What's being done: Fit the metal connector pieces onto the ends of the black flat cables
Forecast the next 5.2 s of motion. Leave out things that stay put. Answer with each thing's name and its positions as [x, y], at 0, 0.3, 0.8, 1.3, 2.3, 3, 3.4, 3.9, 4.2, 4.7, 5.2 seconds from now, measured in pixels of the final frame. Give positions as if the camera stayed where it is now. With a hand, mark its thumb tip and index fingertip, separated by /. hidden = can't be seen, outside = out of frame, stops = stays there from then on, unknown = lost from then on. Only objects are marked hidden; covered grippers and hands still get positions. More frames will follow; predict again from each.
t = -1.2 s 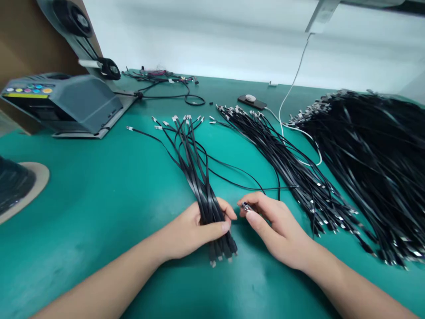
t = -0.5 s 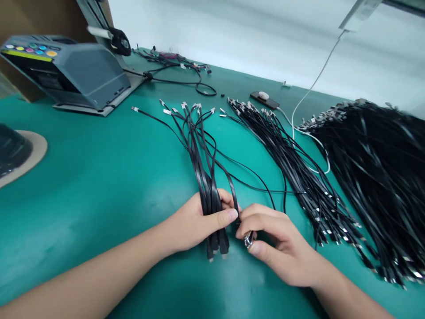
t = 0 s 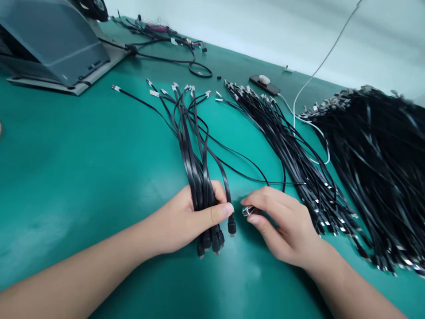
small metal clipper tool: [248, 211] [241, 217] [239, 218] [251, 235] [241, 220] [216, 258] [252, 201] [256, 213] [247, 220] [236, 220] [238, 237]
left hand: [237, 206]/[222, 212] [239, 211]/[221, 214] [239, 212]/[223, 216] [241, 211]/[223, 214] [239, 219]/[215, 216] [219, 185]/[211, 215] [230, 209]/[230, 198] [230, 195]/[226, 201] [229, 197]/[226, 197] [232, 199]/[226, 203] [233, 198]/[229, 202]
right hand: [248, 217]/[242, 211] [244, 223]/[236, 214] [242, 223]/[235, 215] [250, 241]/[238, 236] [245, 225]/[237, 214] [222, 258]/[220, 251] [260, 192]/[255, 193] [253, 220]/[242, 219] [245, 223]/[238, 223] [238, 226]/[229, 216] [245, 242]/[233, 245]

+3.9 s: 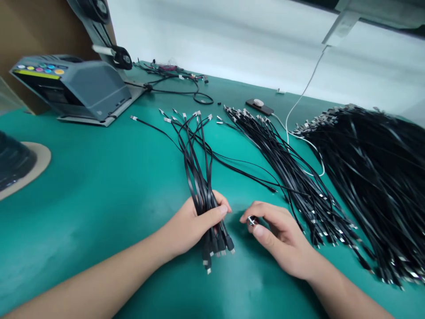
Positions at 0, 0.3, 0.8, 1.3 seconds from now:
small metal clipper tool: [253, 222] [246, 228] [238, 229] [239, 242]
right hand: [251, 228]/[242, 227] [244, 231]/[239, 232] [239, 235]/[231, 226] [243, 245]/[235, 250]

